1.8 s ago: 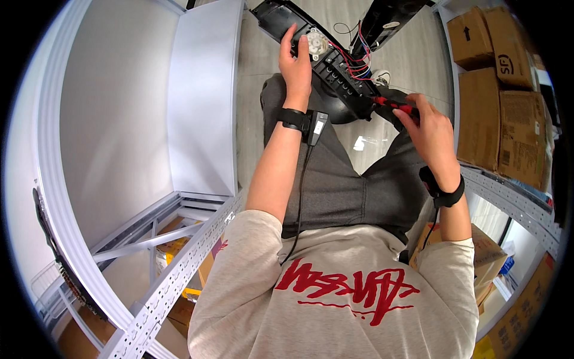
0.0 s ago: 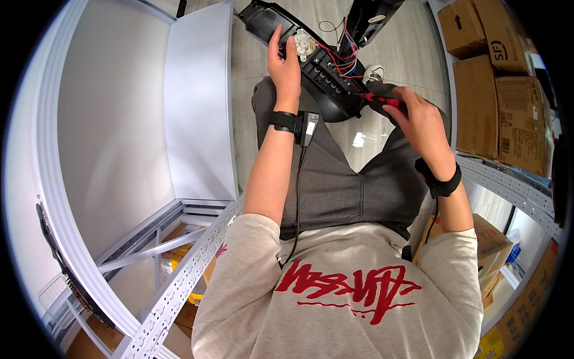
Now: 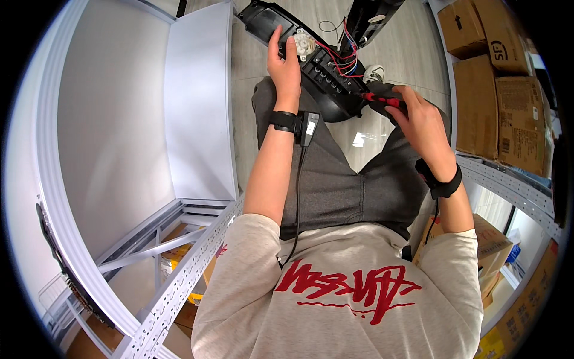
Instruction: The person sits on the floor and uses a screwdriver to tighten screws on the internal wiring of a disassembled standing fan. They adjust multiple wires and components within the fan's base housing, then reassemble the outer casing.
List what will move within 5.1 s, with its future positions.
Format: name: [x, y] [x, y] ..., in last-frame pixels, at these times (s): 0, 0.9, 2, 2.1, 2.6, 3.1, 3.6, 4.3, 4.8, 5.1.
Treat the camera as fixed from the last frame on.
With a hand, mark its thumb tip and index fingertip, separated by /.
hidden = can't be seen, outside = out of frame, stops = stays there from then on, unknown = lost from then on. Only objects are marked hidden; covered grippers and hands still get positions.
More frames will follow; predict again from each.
red and black screwdriver: [380, 100] [376, 98] [377, 99] [380, 97] [359, 73] [354, 70] [357, 67] [350, 68] [364, 70] [356, 66]
right hand: [389, 103]/[402, 101] [383, 104]/[398, 100] [386, 104]/[397, 102] [390, 103]/[399, 97] [372, 83]/[379, 73] [366, 79]/[371, 70] [367, 75]/[376, 68] [356, 71]/[368, 66] [373, 69]/[381, 64] [366, 73]/[372, 66]

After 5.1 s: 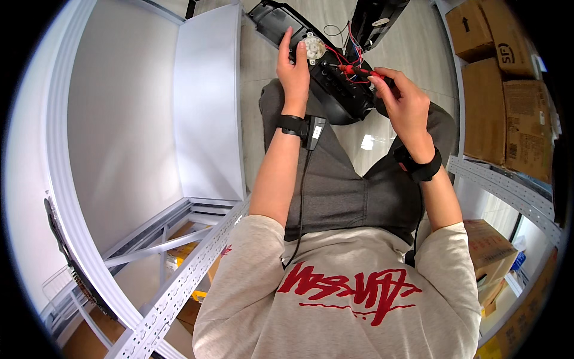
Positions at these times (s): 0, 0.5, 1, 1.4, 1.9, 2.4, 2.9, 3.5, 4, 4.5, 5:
red and black screwdriver: [361, 72] [359, 72] [357, 70] [354, 71] [361, 68] [427, 61] [391, 42] [379, 20] [382, 14] [369, 11] [366, 10]
black fan control panel cover: [315, 61] [314, 62] [318, 61] [315, 61] [314, 60] [297, 34] [316, 10] outside outside outside outside
black standing fan: [374, 21] [374, 21] [374, 21] [374, 21] [374, 21] [374, 21] outside [346, 6] [342, 11] [324, 13] [319, 12]
left hand: [303, 44]/[290, 29] [301, 44]/[291, 30] [305, 43]/[294, 29] [304, 43]/[291, 29] [302, 43]/[287, 28] [287, 24]/[243, 19] [320, 5]/[303, 4] [321, 13]/[316, 4] [324, 11]/outside [314, 9]/outside [320, 30]/[323, 29]
right hand: [372, 79]/[378, 71] [369, 80]/[372, 72] [364, 77]/[373, 70] [366, 80]/[371, 69] [371, 77]/[381, 65] [434, 29]/[424, 36] [384, 15]/[378, 17] [368, 15]/[359, 10] [370, 10]/[360, 5] [356, 7]/[352, 1] [353, 3]/[350, 3]

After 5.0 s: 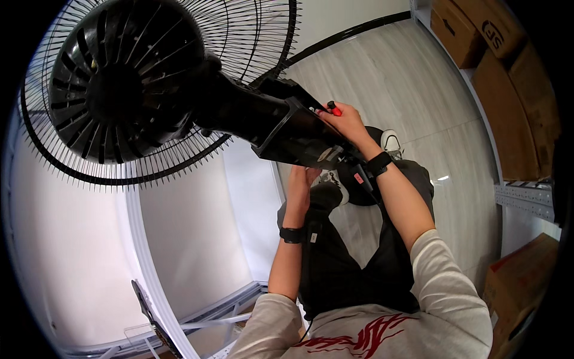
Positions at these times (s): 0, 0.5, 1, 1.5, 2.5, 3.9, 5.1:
red and black screwdriver: [335, 110] [337, 112] [336, 115] [337, 117] [373, 139] [385, 132] [379, 133]
black fan control panel cover: [305, 99] [307, 102] [304, 110] [310, 115] [333, 111] [352, 89] [356, 95]
black standing fan: [296, 139] [297, 139] [295, 143] [296, 144] [355, 104] [363, 97] [361, 94]
left hand: [301, 158]/[308, 150] [301, 154]/[299, 146] [296, 151]/[291, 143] [301, 154]/[295, 146] [328, 144]/[318, 129] [322, 133]/[332, 124] [326, 141]/[330, 129]
right hand: [320, 113]/[321, 110] [319, 117]/[321, 115] [318, 124]/[319, 118] [326, 131]/[319, 123] [358, 106]/[357, 114] [378, 94]/[370, 103] [376, 99]/[366, 102]

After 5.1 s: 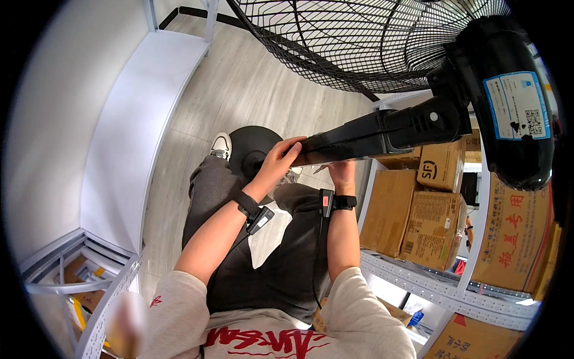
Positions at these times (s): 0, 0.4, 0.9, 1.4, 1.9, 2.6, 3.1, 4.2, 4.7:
red and black screwdriver: [324, 167] [322, 167] [336, 166] [343, 164] [344, 162] [341, 145] [335, 147] [312, 148] [311, 151]
black fan control panel cover: [345, 134] [345, 134] [344, 136] [346, 134] [344, 130] [336, 120] [330, 113] [310, 111] [312, 113]
black standing fan: [363, 144] [363, 144] [361, 146] [363, 146] [362, 138] [321, 114] [311, 122] [294, 115] [296, 118]
left hand: [301, 147]/[304, 137] [299, 150]/[303, 140] [312, 170]/[304, 141] [312, 168]/[305, 138] [329, 169]/[317, 124] [320, 146]/[301, 112] [325, 147]/[295, 115] [327, 143]/[294, 103] [322, 140]/[290, 102]
right hand: [346, 145]/[333, 139] [343, 146]/[331, 139] [368, 165]/[350, 133] [371, 155]/[360, 141] [367, 152]/[354, 151] [332, 143]/[326, 125] [325, 147]/[329, 123] [308, 142]/[297, 137] [309, 149]/[306, 145]

